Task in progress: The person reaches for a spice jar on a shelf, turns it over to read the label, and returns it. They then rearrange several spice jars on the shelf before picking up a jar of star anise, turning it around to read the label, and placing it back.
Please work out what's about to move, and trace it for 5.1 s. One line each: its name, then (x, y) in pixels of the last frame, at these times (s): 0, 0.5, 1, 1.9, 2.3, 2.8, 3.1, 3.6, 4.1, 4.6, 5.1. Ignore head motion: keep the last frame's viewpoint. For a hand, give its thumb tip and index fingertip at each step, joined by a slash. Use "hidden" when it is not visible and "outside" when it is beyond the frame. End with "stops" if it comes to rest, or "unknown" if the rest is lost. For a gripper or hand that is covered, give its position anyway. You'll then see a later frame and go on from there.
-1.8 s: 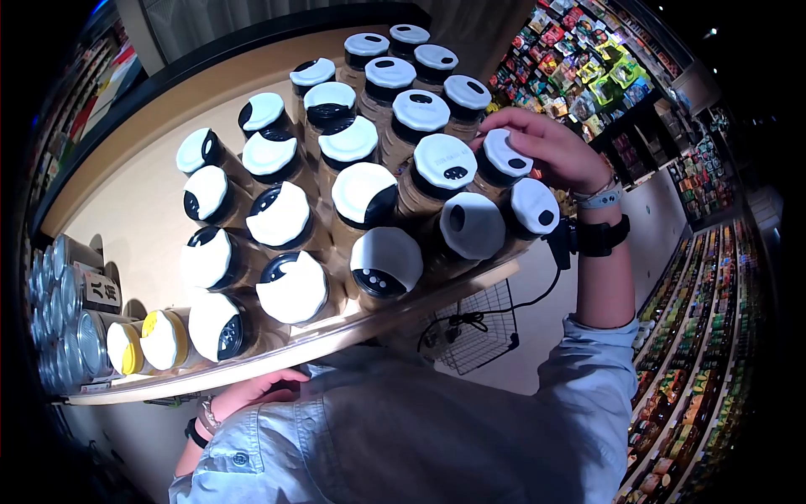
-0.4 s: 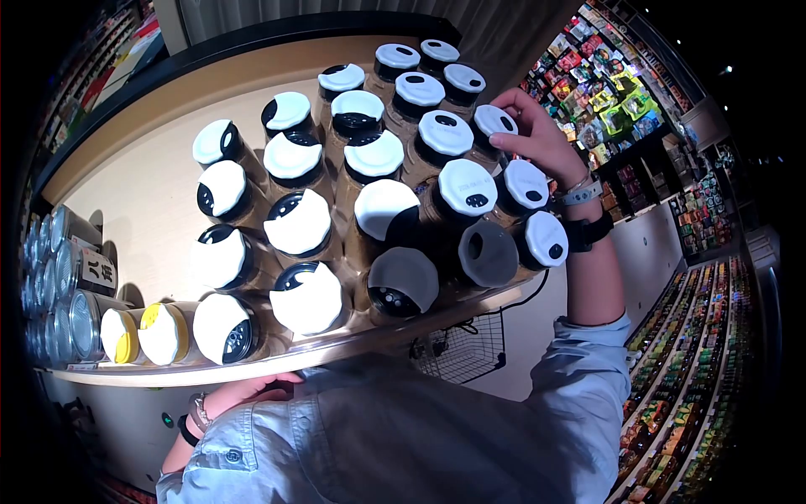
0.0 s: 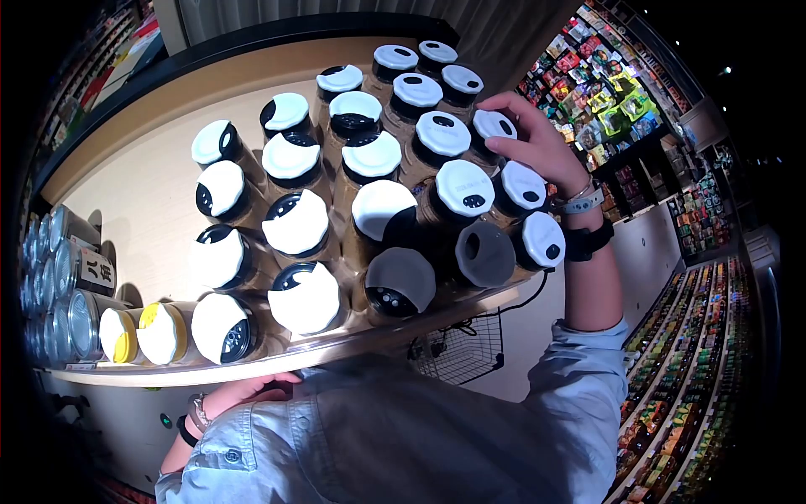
right hand: (483, 141)/(482, 106) (487, 143)/(482, 113) (480, 130)/(485, 112) (496, 141)/(485, 112) (484, 140)/(491, 122) (499, 108)/(476, 121) (496, 111)/(467, 122) (498, 126)/(473, 113) (497, 130)/(479, 115) (524, 107)/(474, 108) (527, 90)/(484, 96)

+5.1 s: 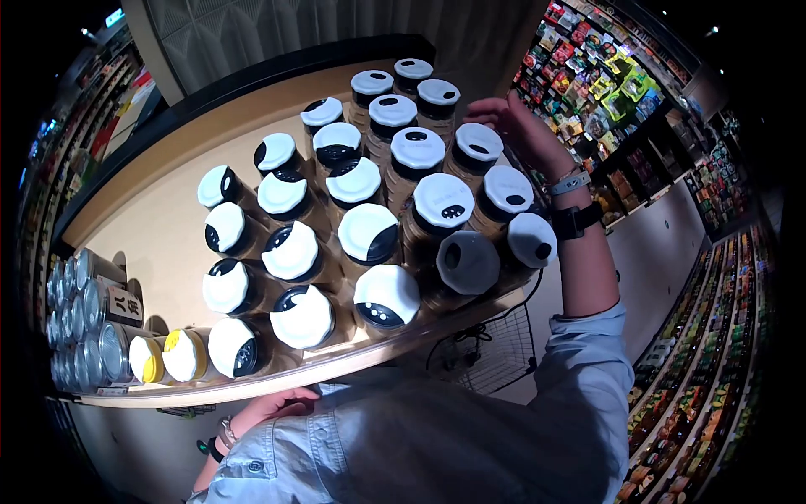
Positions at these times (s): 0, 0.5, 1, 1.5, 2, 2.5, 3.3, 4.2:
ribbed spice jar with white oval-hole lid: (436, 100) (438, 104) (435, 109) (417, 105) stops
ribbed spice jar with white oval-hole lid: (412, 76) (412, 76) (412, 76) (412, 76) (426, 80) (432, 82) (422, 87) (416, 90)
right hand: (505, 90)/(467, 104) (439, 111)/(430, 85) (460, 71)/(432, 83) (437, 54)/(423, 49) (414, 76)/(409, 61) (428, 89)/(418, 62) (437, 63)/(415, 77) (528, 102)/(512, 63)

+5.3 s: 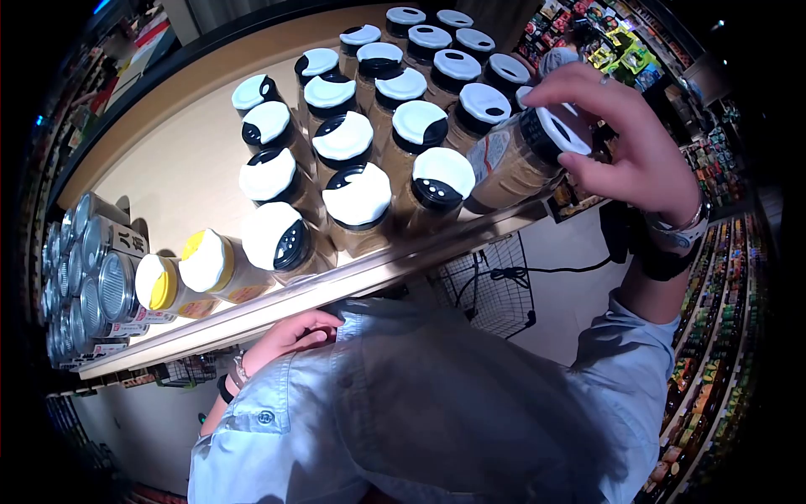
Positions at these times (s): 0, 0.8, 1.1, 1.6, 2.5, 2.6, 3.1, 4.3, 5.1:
ribbed spice jar with white oval-hole lid: (523, 157) (534, 170) (538, 181) (556, 200) (536, 156) (532, 155) (506, 161) stops
ribbed spice jar with white oval-hole lid: (453, 73) (453, 73) (453, 73) (453, 73) (453, 73) (453, 73) (453, 73) (448, 69) (439, 64)
left hand: (329, 332)/(340, 322) (322, 350)/(343, 329) (324, 345)/(343, 327) (322, 356)/(348, 338) (321, 351)/(342, 335) (322, 350)/(341, 334) (322, 354)/(340, 334) (313, 341)/(330, 326) (315, 340)/(331, 325)
right hand: (577, 150)/(540, 85) (551, 208)/(532, 108) (547, 221)/(553, 101) (570, 240)/(607, 124) (528, 123)/(573, 97) (530, 115)/(577, 97) (477, 147)/(535, 149) (432, 71)/(487, 71) (465, 79)/(428, 54)

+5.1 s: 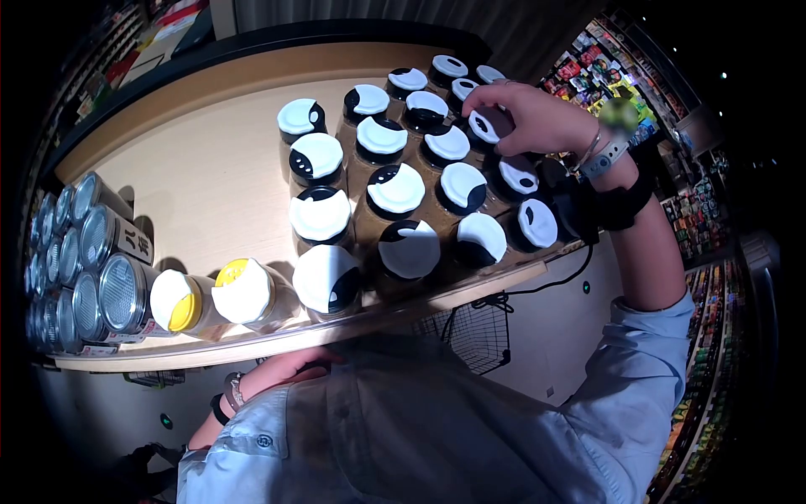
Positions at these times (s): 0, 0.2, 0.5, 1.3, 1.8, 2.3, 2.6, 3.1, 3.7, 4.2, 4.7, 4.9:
left hand: (324, 369)/(342, 355) (325, 370)/(343, 358) (324, 370)/(341, 358) (317, 358)/(332, 347) (311, 354)/(326, 343) (309, 349)/(323, 340) (309, 347)/(323, 339) (309, 347)/(322, 338) (309, 349)/(321, 339) (309, 347)/(322, 338) (309, 352)/(321, 343) (308, 360)/(319, 350)
right hand: (500, 145)/(471, 113) (493, 146)/(472, 110) (481, 137)/(483, 90) (444, 89)/(491, 100) (462, 107)/(450, 74) (476, 109)/(454, 80) (475, 102)/(457, 83) (468, 111)/(463, 93) (446, 80)/(422, 47) (445, 78)/(453, 62) (443, 66)/(457, 52) (427, 73)/(418, 54)

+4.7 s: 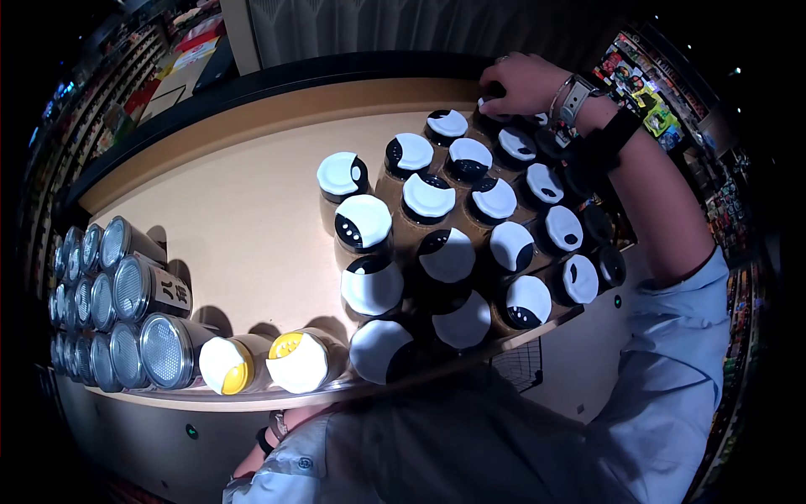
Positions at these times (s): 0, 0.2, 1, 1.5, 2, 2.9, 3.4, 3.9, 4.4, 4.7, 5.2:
brown seasoning jar with yellow label and black-and-white lid: (521, 304) (521, 304) (521, 304) (521, 304) (517, 307) (470, 403) (424, 431) (419, 415) (419, 405) stops
left hand: (352, 392)/(364, 384) (352, 401)/(363, 391) (356, 406)/(368, 392) (339, 405)/(354, 385) (359, 427)/(369, 399) (392, 488)/(392, 394) (413, 489)/(372, 415) (418, 464)/(374, 396) (423, 455)/(377, 389) (423, 453)/(380, 384) (419, 446)/(386, 386)
right hand: (481, 104)/(493, 85) (467, 116)/(455, 92) (663, 136)/(651, 97) (536, 339)/(574, 291) (503, 311)/(550, 267) (567, 389)/(526, 309) (522, 420)/(471, 327) (491, 423)/(436, 351) (479, 413)/(432, 330) (476, 412)/(435, 327) (477, 421)/(441, 331)

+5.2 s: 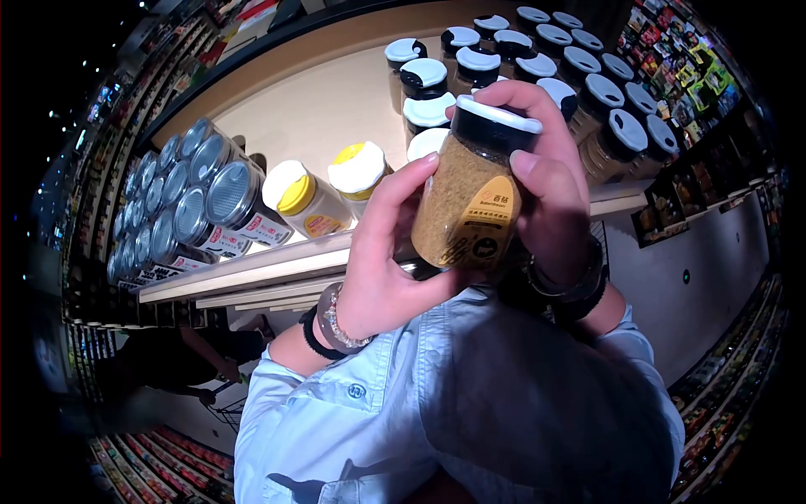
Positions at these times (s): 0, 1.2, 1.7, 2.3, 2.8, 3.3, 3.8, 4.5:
brown seasoning jar with yellow label and black-and-white lid: (474, 188) (469, 189) (509, 207) (507, 212) (516, 210) (467, 188) (483, 205) (491, 204)
left hand: (469, 272)/(433, 155) (455, 257)/(457, 266) (479, 275)/(491, 296) (481, 264)/(499, 274) (481, 263)/(504, 271) (474, 258)/(388, 193) (473, 308)/(442, 164) (485, 301)/(451, 168)
right hand: (519, 162)/(477, 90) (543, 210)/(465, 91) (643, 242)/(472, 89) (619, 239)/(473, 79) (622, 232)/(475, 79) (583, 201)/(517, 58) (478, 240)/(536, 75) (487, 197)/(521, 85)

